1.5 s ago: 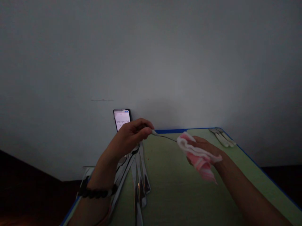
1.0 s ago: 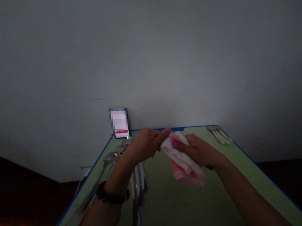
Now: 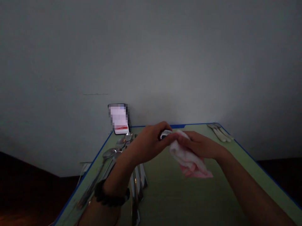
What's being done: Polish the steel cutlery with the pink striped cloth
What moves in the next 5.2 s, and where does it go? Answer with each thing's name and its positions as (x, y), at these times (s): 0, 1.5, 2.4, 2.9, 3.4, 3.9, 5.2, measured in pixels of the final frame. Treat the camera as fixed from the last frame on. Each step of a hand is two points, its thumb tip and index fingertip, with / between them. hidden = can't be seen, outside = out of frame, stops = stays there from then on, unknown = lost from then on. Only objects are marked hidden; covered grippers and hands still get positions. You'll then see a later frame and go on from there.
pink and white striped cloth: (188, 157) (177, 159) (186, 165) (178, 168) (182, 157) (186, 158) (198, 171)
steel spoon: (182, 139) (178, 138) (165, 147) (169, 146) (163, 142) (166, 141) (178, 143)
left hand: (175, 136)/(172, 137) (172, 132)/(165, 142) (153, 137)/(147, 152) (162, 137)/(155, 155) (150, 136)/(143, 152) (157, 133)/(148, 152) (170, 143)/(170, 139)
right hand: (177, 138)/(174, 146) (168, 139)/(166, 144) (170, 151)/(173, 154) (164, 148)/(167, 152) (172, 144)/(176, 148) (177, 143)/(181, 147) (182, 150)/(192, 156)

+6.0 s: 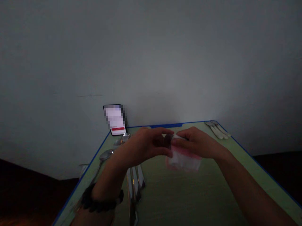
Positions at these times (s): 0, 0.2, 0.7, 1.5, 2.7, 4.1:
pink and white striped cloth: (183, 156) (180, 154) (177, 161) (194, 169) stops
steel spoon: (180, 142) (178, 140) (165, 134) (150, 127) (207, 129) (209, 131)
left hand: (174, 155)/(176, 137) (171, 152)/(173, 138) (169, 138)/(160, 153) (136, 126)/(135, 138) unknown
right hand: (173, 142)/(177, 150) (170, 139)/(171, 147) (165, 141)/(168, 147) (184, 153)/(180, 147) (211, 133)/(207, 130) (210, 131)/(212, 132)

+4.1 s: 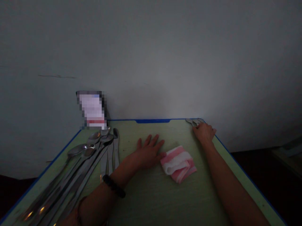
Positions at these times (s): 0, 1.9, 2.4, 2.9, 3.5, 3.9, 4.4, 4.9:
pink and white striped cloth: (178, 164) (178, 164) (160, 148) (156, 135) (158, 128) (159, 127) (164, 125) (169, 121)
steel spoon: (91, 167) (94, 156) (133, 153) (141, 135) (145, 128) (146, 128) (148, 128) (146, 125)
right hand: (196, 128)/(198, 129) (152, 150)/(155, 150) (155, 137)/(158, 137) (156, 130)/(160, 123) (158, 127)/(164, 125) (164, 124)/(164, 123) (176, 119)/(174, 117) (183, 120)/(181, 119)

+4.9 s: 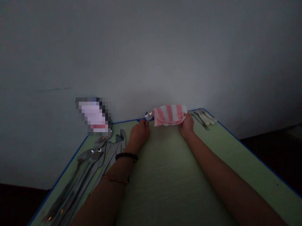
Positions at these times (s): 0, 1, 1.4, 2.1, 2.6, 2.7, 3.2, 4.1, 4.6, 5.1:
pink and white striped cloth: (170, 115) (136, 106) (158, 79) (158, 75) (169, 81) (168, 79) (155, 108) (157, 82) (147, 136) (162, 138)
steel spoon: (146, 121) (139, 111) (129, 95) (153, 94) (156, 107) (153, 107) (128, 99) (150, 104) (144, 120) (145, 118)
left hand: (149, 123)/(147, 125) (123, 121)/(128, 131) (105, 112)/(112, 121) (154, 98)/(154, 100) (146, 120)/(154, 116) (144, 123)/(150, 126) (95, 105)/(107, 107) (146, 117)/(145, 129) (111, 103)/(112, 122) (146, 117)/(142, 133)
right hand: (182, 111)/(181, 110) (142, 105)/(140, 94) (168, 80)/(159, 55) (175, 70)/(157, 72) (174, 71)/(165, 76) (176, 70)/(166, 74) (157, 100)/(151, 95) (168, 78)/(153, 83) (145, 125)/(134, 128) (147, 126)/(159, 136)

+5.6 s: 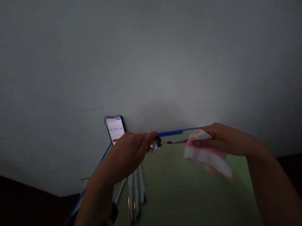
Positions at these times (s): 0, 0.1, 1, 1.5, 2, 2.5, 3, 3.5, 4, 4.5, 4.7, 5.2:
pink and white striped cloth: (207, 153) (204, 158) (212, 170) (196, 166) (186, 170) (193, 165) (198, 166) (190, 160) (189, 149) (205, 165) (203, 169) (197, 169)
steel spoon: (178, 142) (178, 145) (185, 150) (176, 147) (177, 146) (178, 144) (183, 147) (181, 141) (181, 133) (185, 147) (186, 150) (181, 149)
left hand: (156, 138)/(149, 154) (159, 138)/(152, 154) (184, 154)/(170, 149) (155, 139)/(142, 152) (179, 137)/(172, 153) (158, 123)/(159, 140) (161, 126)/(160, 143) (164, 126)/(153, 142) (165, 126)/(162, 132) (173, 158)/(176, 141) (174, 158)/(175, 147) (171, 157)/(170, 149)
right hand: (193, 144)/(191, 148) (192, 147)/(190, 149) (191, 155)/(191, 162) (188, 158)/(188, 162) (180, 148)/(178, 156) (184, 153)/(180, 160) (187, 154)/(187, 160) (181, 151)/(183, 157) (182, 137)/(179, 144) (187, 151)/(186, 154) (189, 157)/(185, 158) (186, 159)/(184, 159)

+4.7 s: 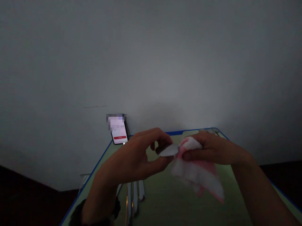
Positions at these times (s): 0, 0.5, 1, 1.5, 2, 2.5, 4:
pink and white striped cloth: (197, 169) (191, 169) (193, 165) (191, 163) (184, 151) (187, 154) (196, 173)
steel spoon: (182, 150) (178, 149) (174, 148) (176, 147) (171, 145) (168, 140) (176, 145)
left hand: (170, 157)/(172, 147) (168, 156)/(167, 149) (158, 149)/(160, 147) (163, 150)/(167, 148) (162, 149)/(165, 146) (164, 144)/(166, 142) (178, 148)/(172, 154)
right hand: (185, 158)/(181, 158) (181, 159)/(180, 159) (186, 157)/(182, 155) (186, 156)/(181, 155) (186, 141)/(181, 136) (188, 140)/(173, 135) (178, 151)/(180, 157)

